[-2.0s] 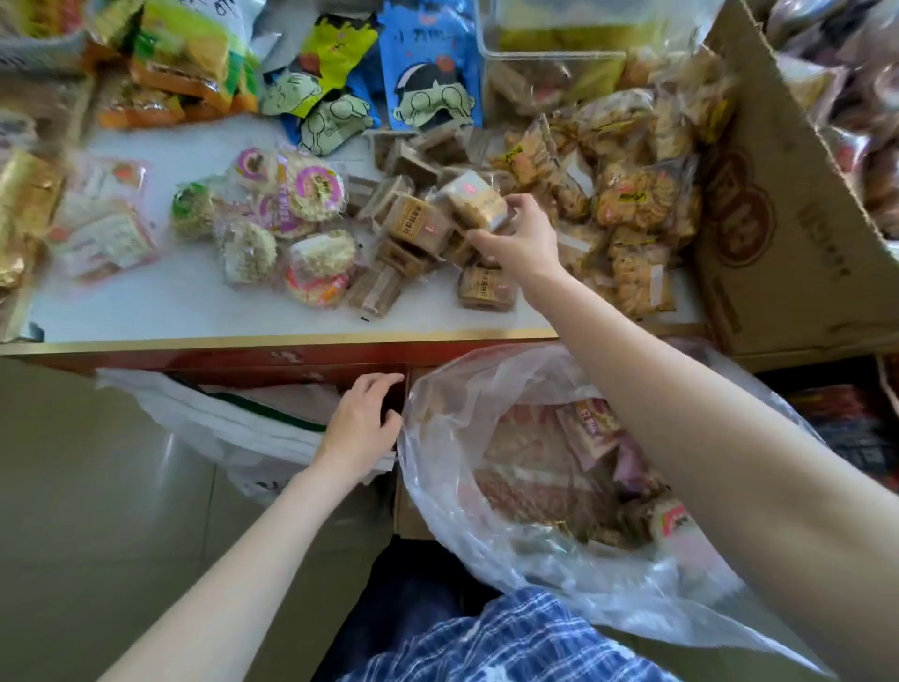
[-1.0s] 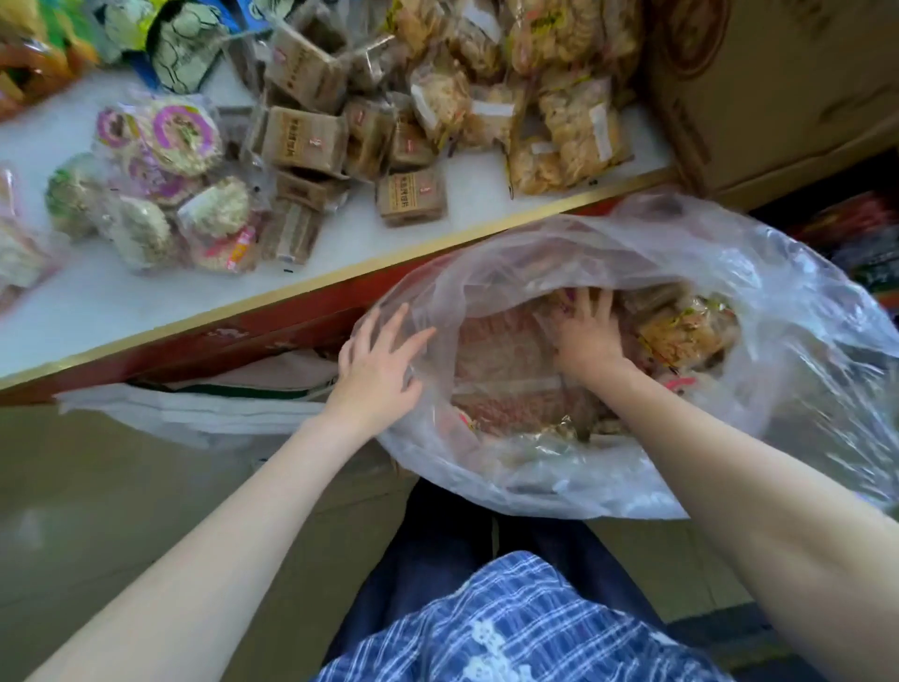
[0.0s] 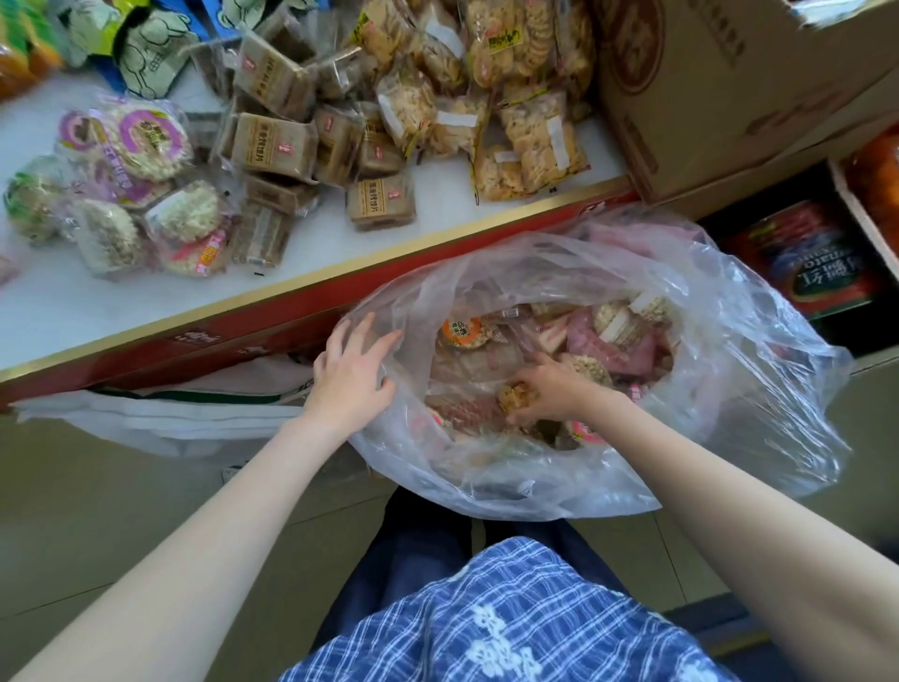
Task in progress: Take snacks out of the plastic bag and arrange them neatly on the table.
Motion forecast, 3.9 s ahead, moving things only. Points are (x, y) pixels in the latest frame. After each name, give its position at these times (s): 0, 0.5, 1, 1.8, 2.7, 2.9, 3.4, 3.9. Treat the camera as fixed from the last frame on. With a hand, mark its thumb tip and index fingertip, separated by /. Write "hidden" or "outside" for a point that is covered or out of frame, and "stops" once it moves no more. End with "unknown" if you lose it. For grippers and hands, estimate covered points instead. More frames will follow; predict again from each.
large clear plastic bag: (590, 366) (554, 389) (564, 378) (582, 364) (442, 411) (442, 411) (442, 411) (570, 363)
clear packet of orange crackers: (518, 399) (496, 255) outside hidden hidden hidden hidden hidden
round rice cake with pink label: (587, 429) (587, 429) (587, 429) (586, 407) (176, 189) (69, 130) (59, 128) (59, 128)
round rice cake in clear wrapper: (583, 373) (583, 373) (583, 373) (583, 373) (583, 373) (583, 373) (583, 373) (561, 382)
left hand: (388, 370)/(398, 322) (355, 360)/(364, 317) (339, 339)/(341, 293) (389, 372)/(406, 328) (231, 413)/(227, 374) (208, 415)/(202, 374) (292, 376)/(298, 331) (387, 386)/(398, 336)
right hand: (513, 419)/(510, 375) (536, 240)/(535, 220) outside (595, 407)/(558, 371) (155, 184)/(197, 180) (91, 183)/(124, 170) (381, 223)/(369, 219) (570, 409)/(559, 345)

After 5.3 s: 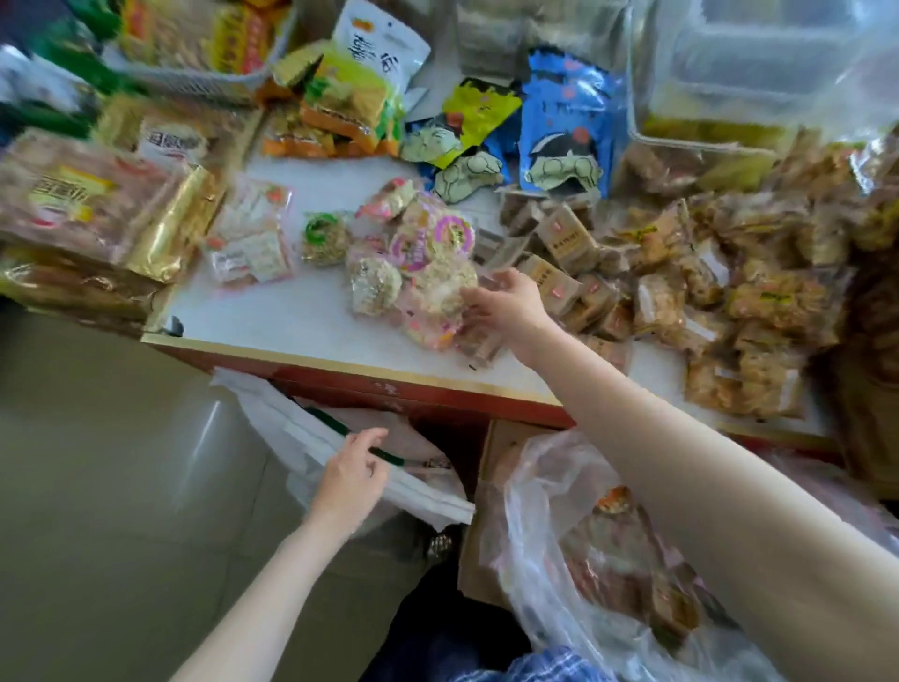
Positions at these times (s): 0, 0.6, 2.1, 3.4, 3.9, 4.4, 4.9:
large clear plastic bag: (632, 570) (632, 570) (708, 557) (713, 562) (704, 557) (719, 569) (707, 556)
round rice cake in clear wrapper: (447, 285) (426, 179) stops
clear packet of orange crackers: hidden hidden hidden (681, 542) (665, 551) (815, 249) (672, 373)
left hand: (380, 455)/(389, 426) (358, 415)/(370, 385) (579, 459)/(561, 432) (604, 494)/(609, 441) (552, 497)/(545, 451) (569, 457)/(564, 418) (547, 463)/(545, 426)
right hand: (460, 292)/(482, 279) (447, 246)/(439, 214) (885, 404)/(862, 381) (788, 551)/(750, 509) (700, 575)/(679, 525) (823, 277)/(845, 239) (729, 407)/(706, 363)

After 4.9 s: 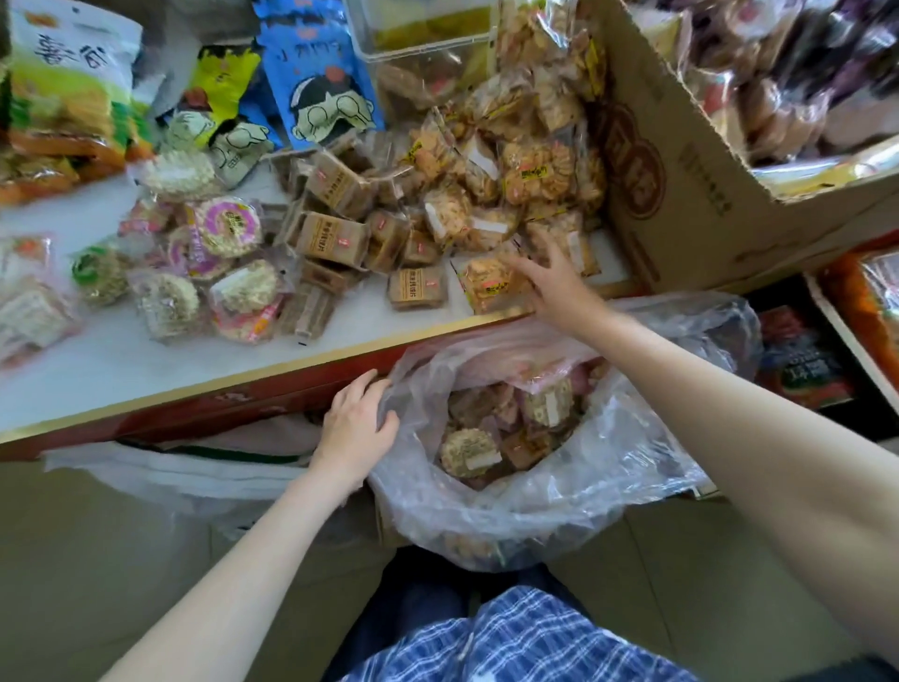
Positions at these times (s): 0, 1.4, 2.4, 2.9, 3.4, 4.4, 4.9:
large clear plastic bag: (541, 429) (546, 448) (505, 446) (558, 446) (561, 449) (500, 457) (500, 457)
round rice cake with pink label: (549, 402) (485, 407) (220, 242) stops
round rice cake with purple label: (469, 453) (469, 453) (469, 453) (469, 453) (469, 470) (166, 214) (171, 212)
left hand: (393, 407)/(387, 374) (369, 440)/(377, 414) (314, 425)/(323, 390) (416, 488)/(420, 446) (389, 504)/(388, 465) (146, 457)/(160, 429) (293, 414)/(308, 381)
right hand: (536, 291)/(507, 259) (497, 392)/(487, 386) (448, 337)/(437, 325) (537, 484)/(530, 458) (507, 470)/(482, 449) (163, 234)/(170, 198) (467, 349)/(459, 334)

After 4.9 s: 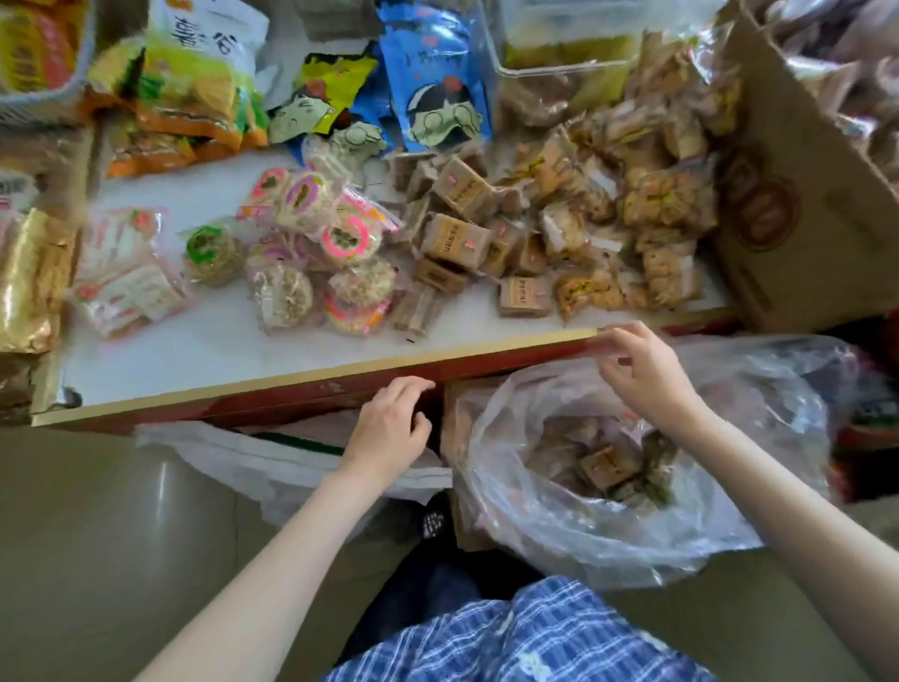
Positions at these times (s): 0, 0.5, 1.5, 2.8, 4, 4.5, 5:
large clear plastic bag: (632, 457) (660, 450) (663, 459) (509, 479) (648, 446) (677, 446) (667, 451)
pink strawberry wafer packet: hidden (646, 401) (656, 469) (125, 320) (112, 294) stops
left hand: (421, 408)/(432, 377) (577, 444)/(607, 406) (558, 439)/(545, 400) (176, 354)/(142, 309) (533, 434)/(548, 405) (531, 435)/(535, 391) (521, 439)/(523, 397)
right hand: (601, 361)/(589, 345) (675, 378)/(684, 337) (697, 460)/(658, 450) (309, 312)/(261, 297) (648, 418)/(638, 403) (638, 369)/(661, 385) (621, 415)/(634, 408)

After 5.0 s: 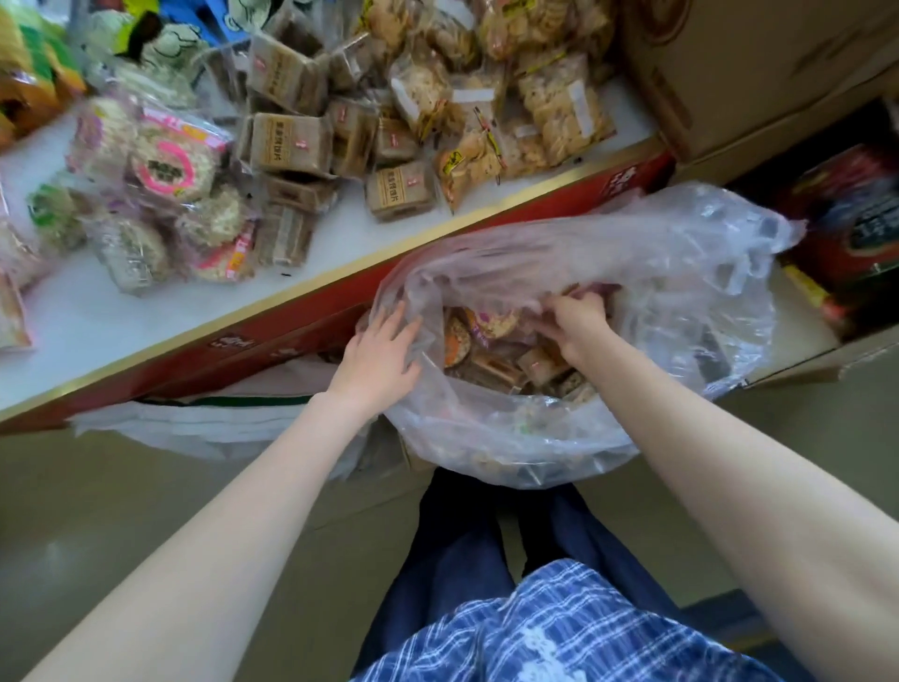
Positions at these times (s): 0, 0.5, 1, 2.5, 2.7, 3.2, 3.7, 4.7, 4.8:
large clear plastic bag: (576, 330) (552, 355) (583, 324) (342, 412) stops
pink strawberry wafer packet: hidden (557, 357) (559, 251) outside outside (2, 317) (19, 323) stops
round rice cake with purple label: (492, 322) (492, 322) (492, 322) (492, 322) (492, 322) (492, 322) (492, 322) (419, 257) (376, 252)
left hand: (417, 354)/(418, 307) (458, 361)/(486, 302) (423, 324)/(436, 270) (7, 398)/outside (70, 372)/(28, 334) (47, 343)/(46, 326) (290, 343)/(302, 312) (320, 375)/(325, 345) (298, 378)/(301, 348)
right hand: (535, 301)/(548, 290) (566, 351)/(575, 344) (612, 278)/(602, 258) (47, 317)/(58, 302) (111, 282)/(88, 271) (136, 267)/(110, 264) (391, 236)/(366, 223) (424, 227)/(416, 217) (359, 227)/(353, 214)

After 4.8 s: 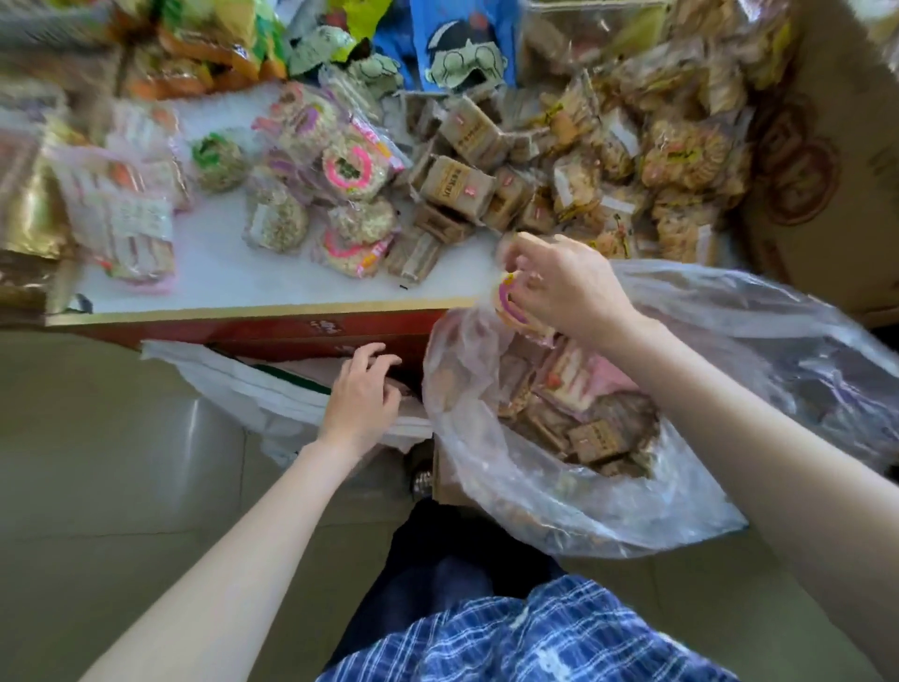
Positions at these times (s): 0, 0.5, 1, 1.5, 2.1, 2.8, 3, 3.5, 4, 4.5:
large clear plastic bag: (618, 415) (618, 415) (599, 425) (613, 419) (615, 423) (624, 414) (631, 410) (631, 416) (626, 412) (620, 417)
round rice cake with purple label: (520, 302) (299, 257) stops
brown square snack packet: (596, 440) (596, 440) (596, 440) (596, 440) (592, 436) (456, 271) stops
brown square snack packet: hidden hidden (545, 425) (545, 425) (545, 425) (545, 425) (545, 425) (540, 428) (532, 421) (577, 346)
left hand: (390, 381)/(396, 355) (305, 358)/(310, 329) (437, 377)/(450, 334) (542, 394)/(571, 354) (491, 419)/(506, 374) (443, 404)/(457, 359) (473, 420)/(480, 379) (469, 433)/(478, 377) (464, 429)/(473, 380) (476, 389)/(482, 344)
right hand: (520, 279)/(516, 267) (352, 232)/(336, 222) (606, 368)/(584, 338) (692, 375)/(676, 334) (602, 460)/(602, 411) (495, 276)/(483, 259) (595, 329)/(585, 320) (546, 454)/(560, 438) (523, 440)/(546, 415) (575, 366)/(584, 328)

